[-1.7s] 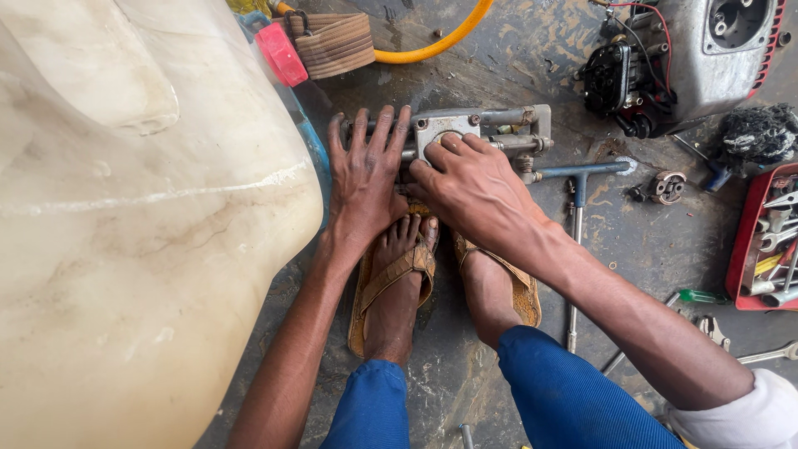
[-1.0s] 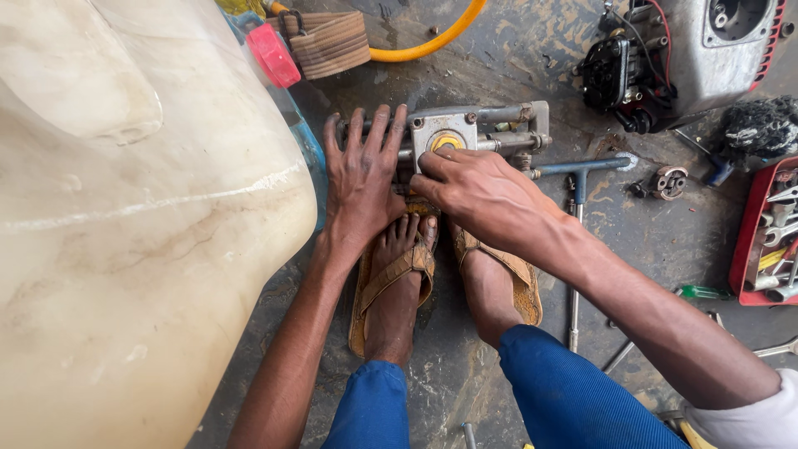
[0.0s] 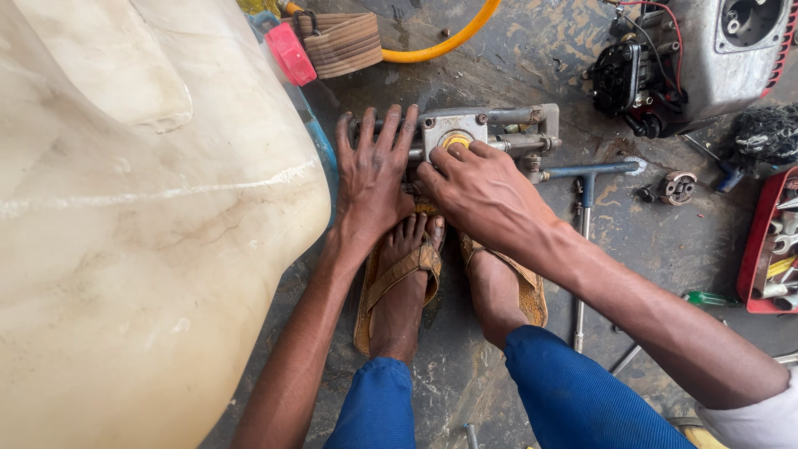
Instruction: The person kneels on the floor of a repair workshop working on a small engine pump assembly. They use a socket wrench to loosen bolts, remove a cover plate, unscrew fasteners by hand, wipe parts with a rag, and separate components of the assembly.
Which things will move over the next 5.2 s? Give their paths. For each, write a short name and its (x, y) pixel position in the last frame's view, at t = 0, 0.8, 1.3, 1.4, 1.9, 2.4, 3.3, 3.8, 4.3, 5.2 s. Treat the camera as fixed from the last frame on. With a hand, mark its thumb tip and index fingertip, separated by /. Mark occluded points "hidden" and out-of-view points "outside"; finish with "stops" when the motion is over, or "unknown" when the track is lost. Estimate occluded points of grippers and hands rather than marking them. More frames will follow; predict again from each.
right hand: (443, 198)/(441, 175) (446, 199)/(438, 179) (448, 190)/(446, 169) (449, 184)/(449, 166) (590, 177)/(602, 178) (589, 194)/(599, 175) (495, 199)/(486, 170) (476, 190)/(498, 181) (478, 193)/(499, 179) (479, 197)/(483, 171)

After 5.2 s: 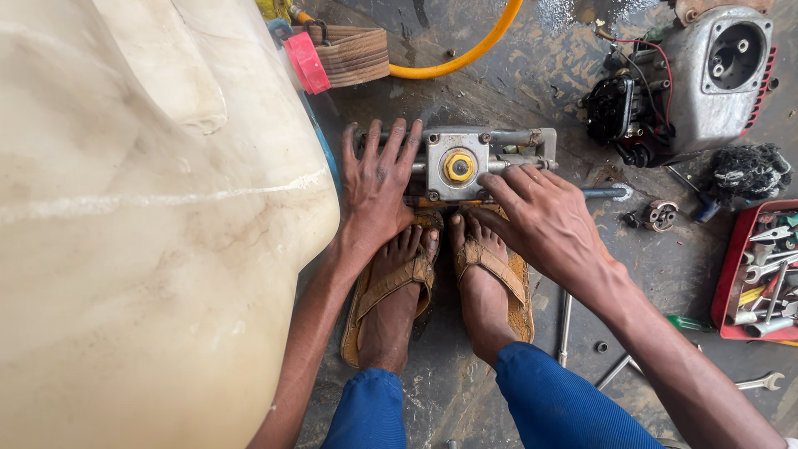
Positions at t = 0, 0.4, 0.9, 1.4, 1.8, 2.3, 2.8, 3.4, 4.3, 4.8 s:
small dark bolt: hidden hidden hidden hidden hidden hidden (504, 181) (429, 141) (425, 133) (423, 137)
left hand: (398, 205)/(413, 120) (397, 207)/(412, 120) (400, 209)/(414, 123) (404, 205)/(418, 121) (405, 207)/(421, 120) (407, 203)/(420, 120) (402, 204)/(418, 121) (398, 201)/(412, 122) (410, 200)/(407, 135) (406, 199)/(413, 127)
right hand: (485, 214)/(490, 189) (491, 217)/(479, 186) (492, 207)/(495, 194) (484, 206)/(506, 194) (526, 180)/(547, 195) (567, 239)/(564, 215) (515, 190)/(514, 173) (439, 155)/(426, 137) (420, 137)/(446, 130) (443, 155)/(432, 131)

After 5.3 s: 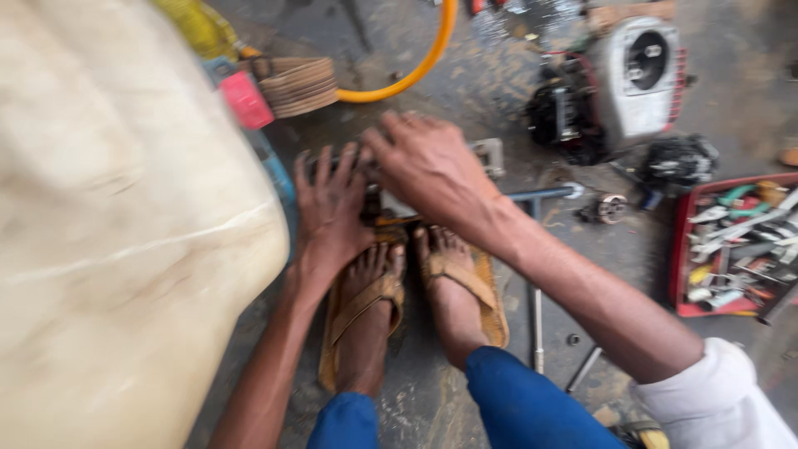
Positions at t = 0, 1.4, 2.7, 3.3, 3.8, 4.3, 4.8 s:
blue T-handle socket wrench: (536, 299) (536, 299) (536, 299) (536, 299) (601, 279) (583, 205) (352, 221)
left hand: (364, 227)/(362, 157) (368, 228)/(363, 141) (362, 223)/(361, 139) (348, 227)/(360, 137) (351, 216)/(356, 140) (347, 217)/(351, 141) (346, 217)/(346, 146)
right hand: (387, 165)/(386, 153) (384, 173)/(389, 146) (378, 170)/(388, 153) (544, 224)/(564, 211) (653, 251)/(641, 244) outside/(738, 230) (742, 169)/(649, 190)

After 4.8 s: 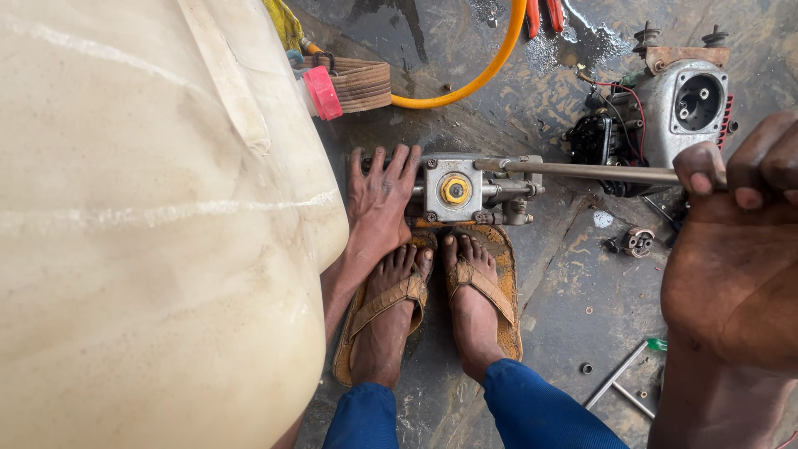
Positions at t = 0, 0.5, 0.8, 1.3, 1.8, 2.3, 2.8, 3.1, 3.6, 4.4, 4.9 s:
blue T-handle socket wrench: (636, 175) (660, 171) (660, 133) (647, 139) (647, 135) (666, 120) (695, 114) (687, 114) outside hidden hidden
left hand: (397, 213)/(411, 146) (398, 214)/(414, 144) (398, 211)/(415, 143) (398, 212)/(412, 145) (398, 219)/(411, 148) (396, 226)/(411, 147) (399, 225)/(423, 146) (395, 213)/(416, 143) (410, 244)/(424, 141) (438, 276)/(448, 169) (408, 265)/(422, 161)
right hand: outside/(737, 214) outside/(760, 198) outside/(782, 164) outside/(766, 111) (735, 136)/(712, 92) (449, 271)/(448, 237) (460, 272)/(457, 236) (465, 274)/(459, 237) (788, 105)/outside unknown

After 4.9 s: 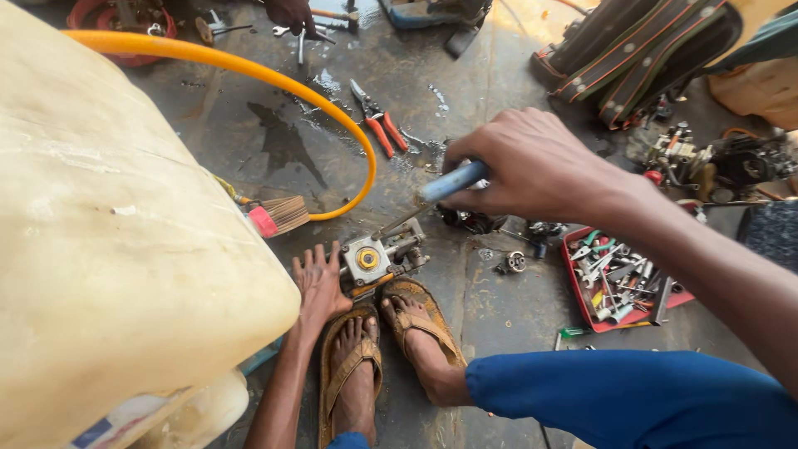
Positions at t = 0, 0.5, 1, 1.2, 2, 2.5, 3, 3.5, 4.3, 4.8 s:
blue T-handle socket wrench: (424, 203) (423, 231) (409, 245) (402, 240) (438, 253) (403, 257) (409, 241) (425, 254) (390, 227) (455, 274)
left hand: (345, 304)/(333, 238) (340, 297)/(326, 236) (341, 297)/(327, 235) (342, 298)/(329, 236) (351, 290)/(335, 231) (346, 290)/(332, 230) (340, 291)/(329, 232) (339, 294)/(327, 233) (343, 292)/(329, 235) (349, 274)/(341, 228)
right hand: (467, 197)/(459, 174) (478, 243)/(437, 215) (456, 259)/(439, 235) (410, 256)/(403, 245) (381, 259)/(377, 256) (381, 259)/(349, 258) (426, 194)/(385, 249) (413, 291)/(404, 257) (363, 235)/(368, 217) (440, 231)/(404, 246)

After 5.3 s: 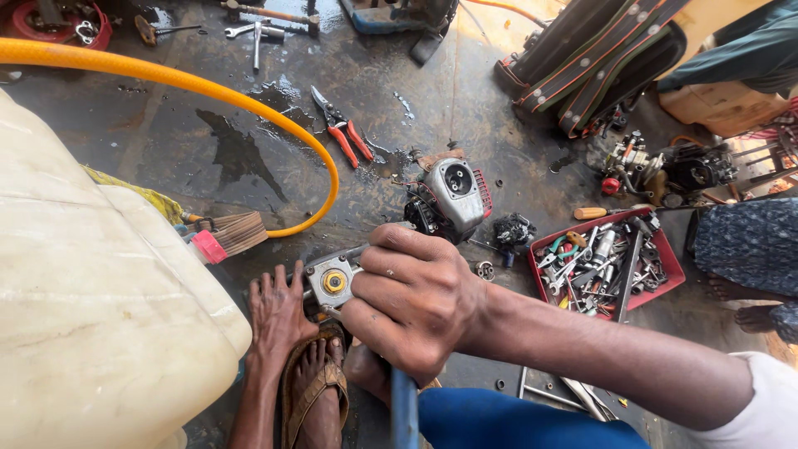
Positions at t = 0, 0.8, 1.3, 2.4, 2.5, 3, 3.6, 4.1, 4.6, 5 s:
blue T-handle socket wrench: (404, 393) (411, 407) (347, 431) (326, 295) (352, 289) (403, 278) (416, 279) (408, 271) (393, 269) (394, 268)
left hand: (313, 327)/(296, 260) (311, 331)/(293, 264) (301, 349)/(272, 281) (298, 316)/(273, 259) (297, 328)/(278, 267) (298, 323)/(282, 265) (306, 320)/(285, 264) stops
right hand: (386, 331)/(392, 315) (381, 366)/(373, 331) (361, 420)/(320, 375) (346, 323)/(368, 263) (384, 323)/(400, 272) (444, 312)/(457, 286) (464, 295)/(480, 293) (465, 264)/(484, 277) (451, 255)/(466, 270) (454, 258)/(467, 273)

